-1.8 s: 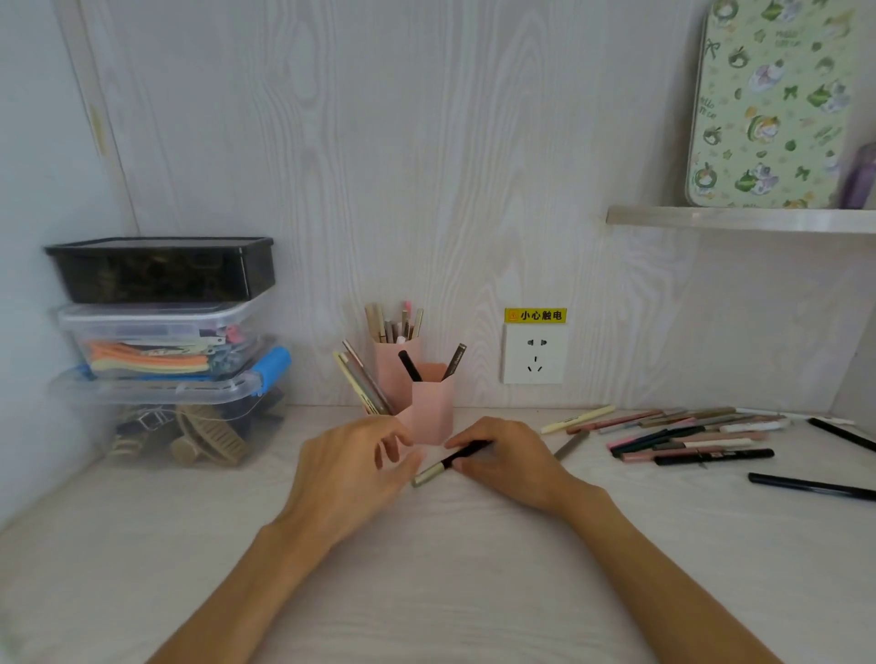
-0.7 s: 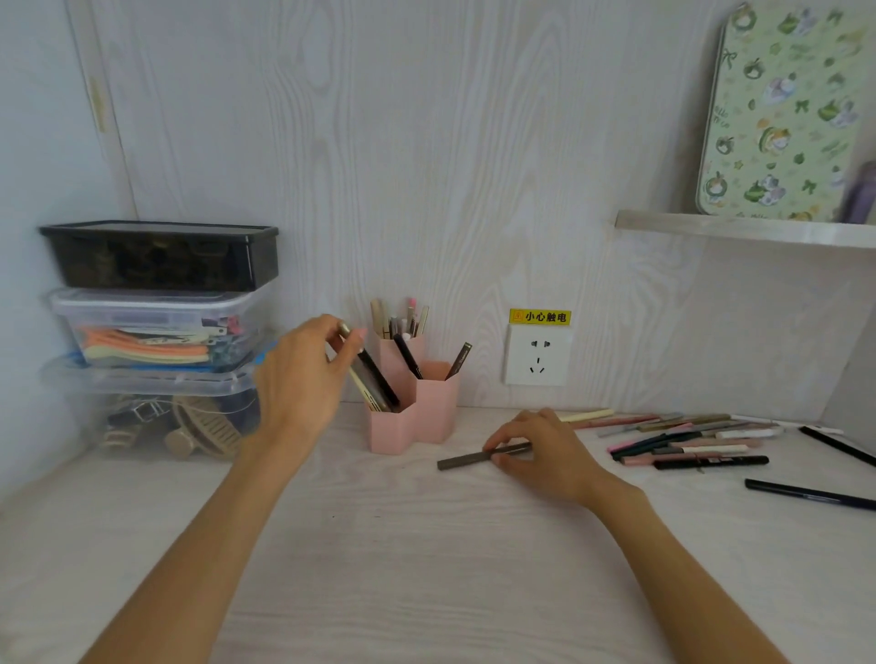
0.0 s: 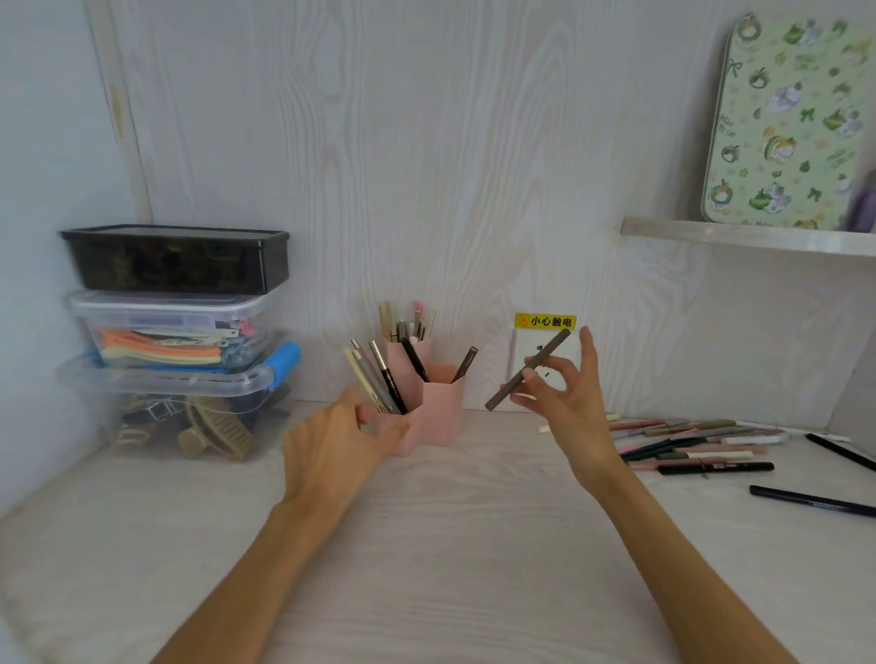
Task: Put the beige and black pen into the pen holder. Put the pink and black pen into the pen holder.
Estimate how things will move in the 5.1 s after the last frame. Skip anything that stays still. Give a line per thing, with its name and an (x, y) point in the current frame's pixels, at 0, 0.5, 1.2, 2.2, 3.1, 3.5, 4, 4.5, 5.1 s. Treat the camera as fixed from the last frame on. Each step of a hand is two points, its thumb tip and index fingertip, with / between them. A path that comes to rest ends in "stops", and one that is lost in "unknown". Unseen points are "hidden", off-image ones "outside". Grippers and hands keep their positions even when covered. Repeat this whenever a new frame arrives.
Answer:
brown pen: (528, 370) (450, 366) (473, 369) stops
cream pen: (582, 422) (582, 422) (582, 422) (533, 446) (458, 372) (473, 370) stops
rose-pink pen: hidden hidden hidden (602, 453) (559, 440) (559, 440) (559, 440) (525, 450) (430, 448)
black pen: (814, 500) (814, 500) (814, 500) (591, 491) (572, 484) (575, 477) (558, 450) (544, 458) (507, 311)
black pen with lettering: (716, 468) (716, 468) (716, 468) (590, 488) (558, 476) (563, 475) (542, 444) (526, 452) (526, 452)
white pen with grey cap: hidden hidden hidden (575, 446) (536, 426) stops
left hand: (406, 412)/(362, 424) (414, 424)/(389, 409) (566, 442)/(557, 424) (522, 449)/(542, 438) (449, 348)/(463, 349) (463, 358)/(498, 340) (504, 442)/(506, 424) (481, 451)/(469, 452) (413, 443)/(414, 444)
right hand: (527, 369)/(587, 320) (456, 366)/(452, 336) (722, 444)/(750, 427) (594, 448)/(592, 422) (560, 426)/(558, 423) (596, 435)/(568, 410) (548, 456)/(534, 452) (538, 462)/(536, 450) (519, 288)/(553, 243)

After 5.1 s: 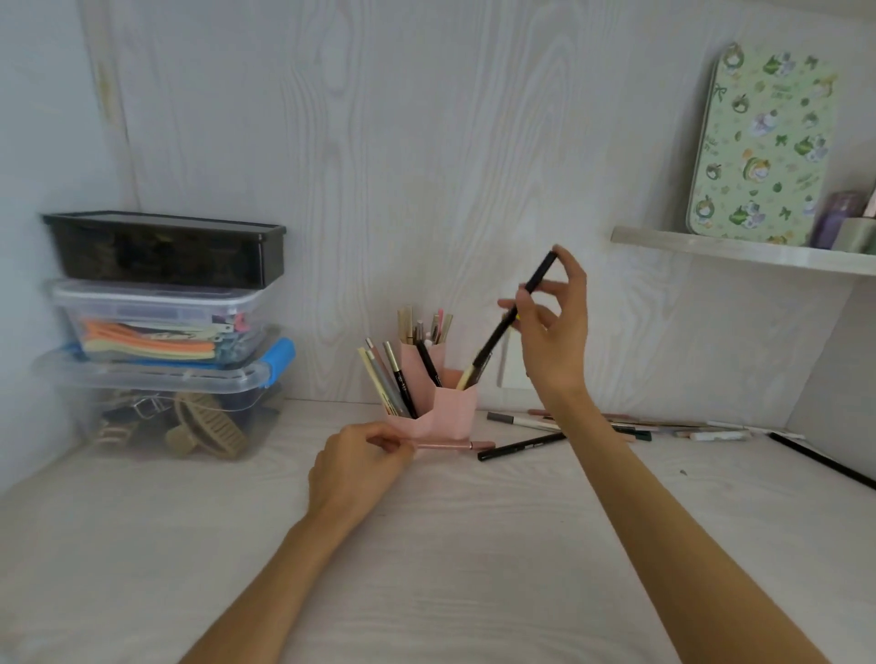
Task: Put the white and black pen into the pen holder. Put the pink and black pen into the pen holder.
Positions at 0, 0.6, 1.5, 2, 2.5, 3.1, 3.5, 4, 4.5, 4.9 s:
rose-pink pen: (445, 445) (418, 435) (486, 359) hidden hidden hidden hidden hidden hidden hidden
black pen: (512, 314) (448, 358) (483, 370) stops
black pen with lettering: (524, 445) (524, 445) (524, 447) (550, 409) (488, 323) (456, 363) stops
white pen with grey cap: (523, 422) (523, 422) (523, 422) (523, 422) (523, 422) (523, 422) (535, 436) (490, 476) (396, 385) (408, 385)
peach-pink pen: (606, 434) (606, 434) (606, 434) (606, 434) (606, 434) (589, 436) (577, 437) (571, 449) (520, 444) (520, 445)
left hand: (412, 442)/(413, 442) (407, 422)/(409, 421) (444, 333)/(437, 317) (412, 405)/(381, 373) (419, 411)/(394, 418) (466, 445)/(464, 445) (533, 447)/(528, 406) (481, 472)/(480, 463) (390, 380)/(389, 374) (408, 370)/(402, 370)
right hand: (522, 291)/(555, 249) (442, 343)/(457, 324) (544, 446)/(541, 439) (558, 400)/(562, 382) (496, 313)/(523, 268) (572, 381)/(564, 368) (592, 441)/(570, 421) (558, 449)/(549, 441) (509, 440)/(504, 432) (504, 440)/(501, 435)

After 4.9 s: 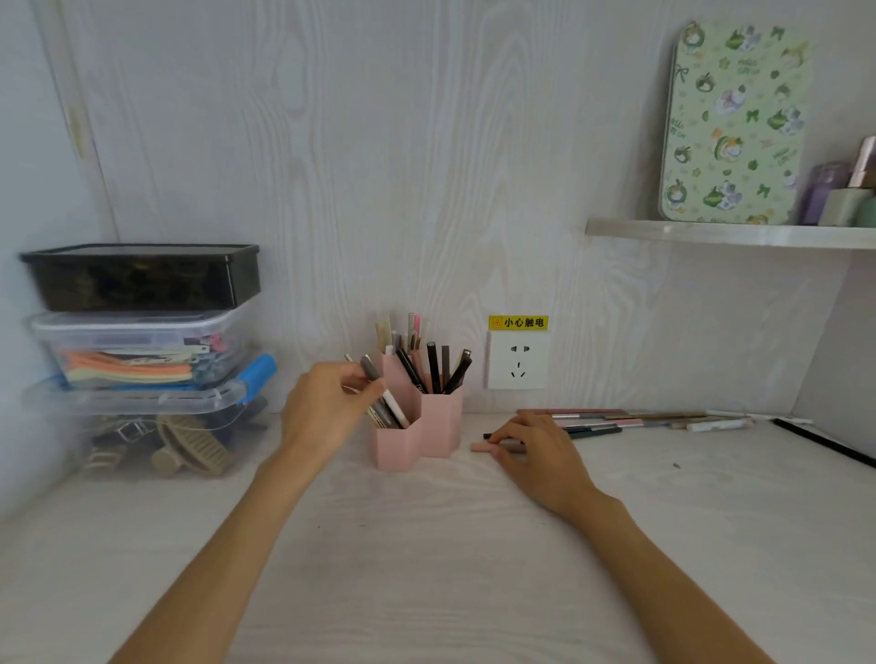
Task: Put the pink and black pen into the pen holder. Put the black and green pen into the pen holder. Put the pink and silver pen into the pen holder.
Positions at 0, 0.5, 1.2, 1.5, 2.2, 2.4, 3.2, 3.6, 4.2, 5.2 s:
peach-pink pen: (502, 448) (549, 392) (558, 373) (465, 352) (468, 472) (468, 472) (468, 472) (468, 472) (449, 466) (357, 438)
thin dark blue pencil: (538, 433) (538, 433) (512, 463) (479, 480) (472, 485) (480, 488) (319, 304) (400, 335) hidden hidden
thin dark green pencil: (582, 434) (582, 434) (582, 434) (582, 434) (709, 555) (711, 573) (485, 429) (494, 428) (528, 362) hidden
left hand: (384, 379)/(380, 379) (416, 387)/(382, 413) (453, 460)/(469, 456) (427, 473)/(426, 449) (413, 468)/(419, 470) (418, 471)/(421, 473) (277, 280)/(272, 266) (391, 335)/(392, 330) (429, 475)/(421, 471) (352, 407)/(350, 383)
right hand: (490, 442)/(488, 437) (535, 380)/(534, 387) (582, 359)/(599, 333) (498, 332)/(516, 310) (722, 506)/(750, 474) (695, 511)/(698, 493) (491, 428)/(483, 418) (493, 430)/(483, 420) (561, 345)/(595, 309) (520, 367)/(513, 350)

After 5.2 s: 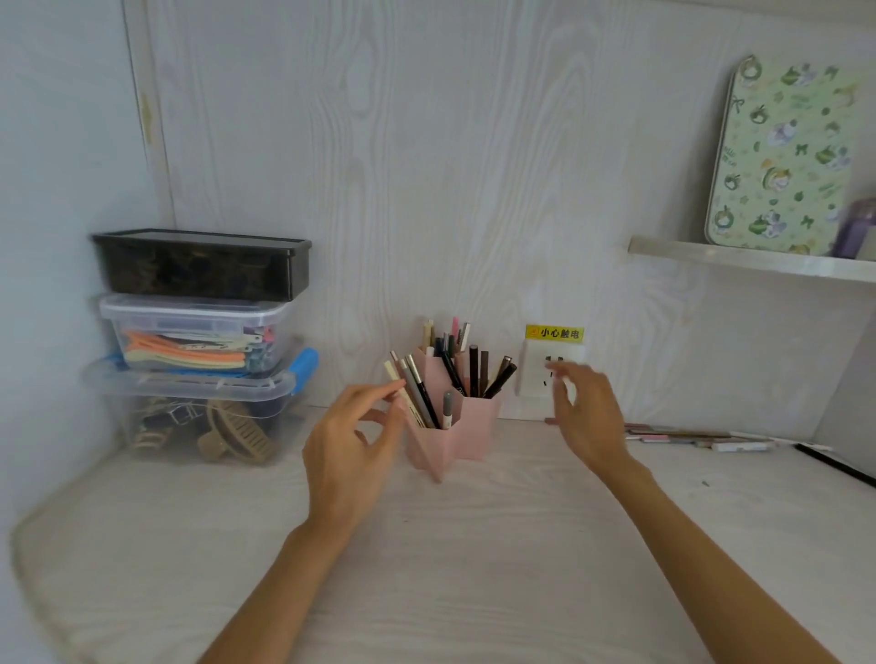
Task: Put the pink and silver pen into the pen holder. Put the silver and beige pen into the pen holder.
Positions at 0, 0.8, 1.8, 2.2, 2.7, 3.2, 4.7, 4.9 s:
white pen with grey cap: (448, 411) (448, 411) (448, 411) (448, 411) (450, 402) (447, 399) (432, 394) (432, 394)
peach-pink pen: (418, 435) (487, 372) (473, 381) stops
pink and silver pen: hidden (592, 450) (541, 295) (451, 334) stops
slim grey pen: hidden hidden (610, 439) (610, 439) (610, 439) (564, 456) (436, 283) (457, 324)
grey pen with silver ends: hidden hidden hidden hidden hidden (690, 445) (559, 457) (560, 457)
left hand: (403, 405)/(404, 381) (483, 342)/(482, 334) (447, 454)/(421, 419) (441, 449)/(405, 424) (448, 442)/(451, 413) (453, 423)/(443, 396) (412, 255)/(412, 260) (456, 311)/(437, 322)
right hand: (557, 377)/(549, 360) (592, 456)/(566, 429) (587, 265)/(603, 243) (454, 325)/(448, 319) (618, 416)/(607, 403) (568, 446)/(554, 441) (519, 454)/(518, 452) (520, 457)/(517, 456)

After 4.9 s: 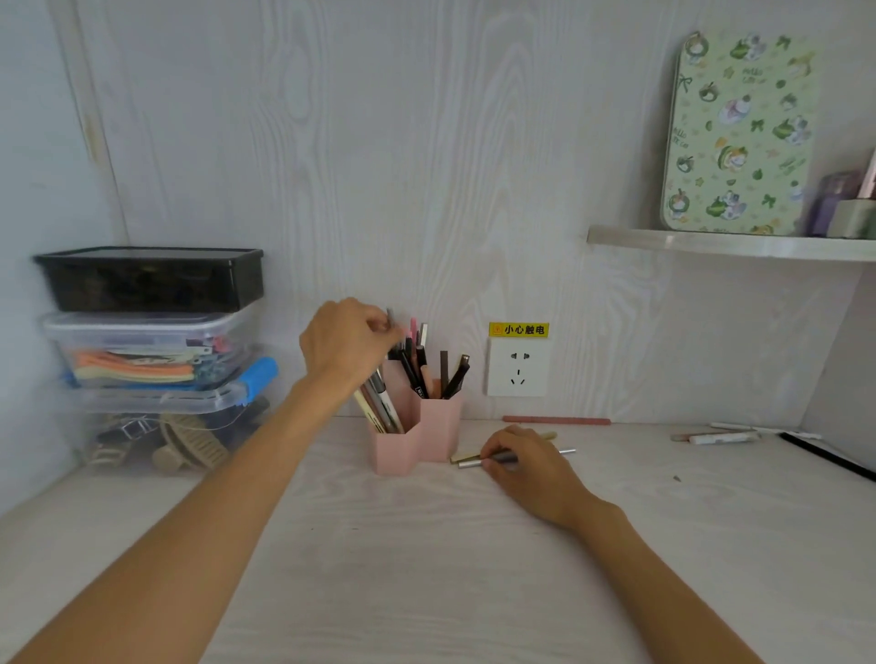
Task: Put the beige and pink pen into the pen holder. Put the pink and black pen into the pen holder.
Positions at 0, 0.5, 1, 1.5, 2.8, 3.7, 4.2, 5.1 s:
pink hexagonal pen holder: (418, 426) (418, 426) (418, 426) (418, 426) (418, 426) (418, 426) (418, 426) (504, 437)
grey pen with silver ends: (516, 457) (517, 459) (561, 385) (464, 291) (416, 341) hidden hidden hidden
beige-gold pen: (504, 449) (504, 449) (498, 455) (435, 493) (323, 337) (378, 339) hidden hidden
reddish-pink pencil: (556, 419) (556, 419) (556, 419) (556, 419) (548, 431) (543, 442) (474, 282) (515, 333)
left hand: (405, 313)/(390, 325) (421, 355)/(422, 338) (460, 461)/(462, 459) (379, 490)/(376, 485) (290, 315)/(271, 304) (356, 361)/(331, 342) (407, 431)/(384, 431) (475, 430)/(469, 431)
right hand: (483, 458)/(480, 457) (485, 463)/(481, 459) (564, 391)/(563, 372) (499, 266)/(529, 229) (512, 428)/(511, 430) (504, 439)/(499, 433) (506, 251)/(521, 229) (521, 326)/(510, 330)

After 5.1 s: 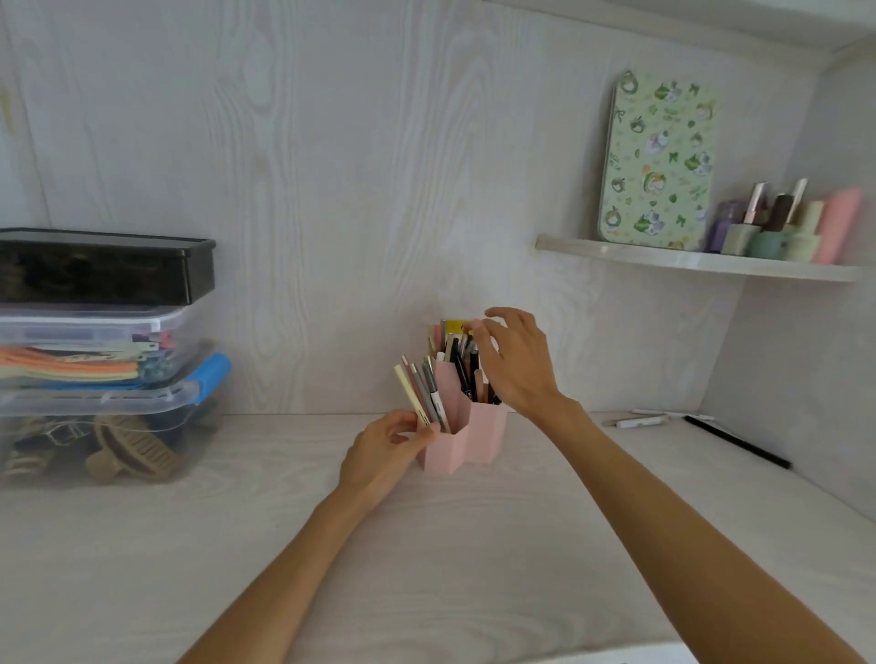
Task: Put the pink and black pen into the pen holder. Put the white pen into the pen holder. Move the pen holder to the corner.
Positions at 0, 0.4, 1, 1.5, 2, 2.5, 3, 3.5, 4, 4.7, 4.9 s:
pink hexagonal pen holder: (463, 427) (510, 419) stops
slim beige-pink pencil: (624, 422) (630, 419) (638, 416) (626, 437) (541, 425) (514, 367) (523, 379) (523, 379) (523, 379) (523, 379) hidden
long black pen: (738, 442) (738, 442) (741, 438) (672, 432) (594, 434) (572, 433) (582, 449) (614, 435) (666, 417) (620, 330) (553, 340)
white pen: (641, 422) (641, 422) (641, 422) (650, 436) (614, 431) (568, 425) (568, 425) (560, 418) (589, 438) (510, 468) (504, 469)
left hand: (437, 422)/(430, 423) (485, 401)/(463, 389) (628, 431)/(610, 404) (596, 435)/(609, 435) (524, 380)/(524, 367) (500, 337)/(498, 329) (555, 416)/(554, 402) (550, 446)/(545, 425) (563, 438)/(568, 434) (499, 464)/(493, 464) (501, 482)/(483, 465)
right hand: (480, 323)/(468, 327) (608, 375)/(595, 366) (715, 438)/(735, 421) (673, 438)/(661, 419) (570, 430)/(567, 427) (578, 451)/(557, 429) (582, 450)/(563, 441) (605, 445)/(592, 438) (664, 407)/(674, 406) (620, 316)/(671, 292) (537, 327)/(567, 286)

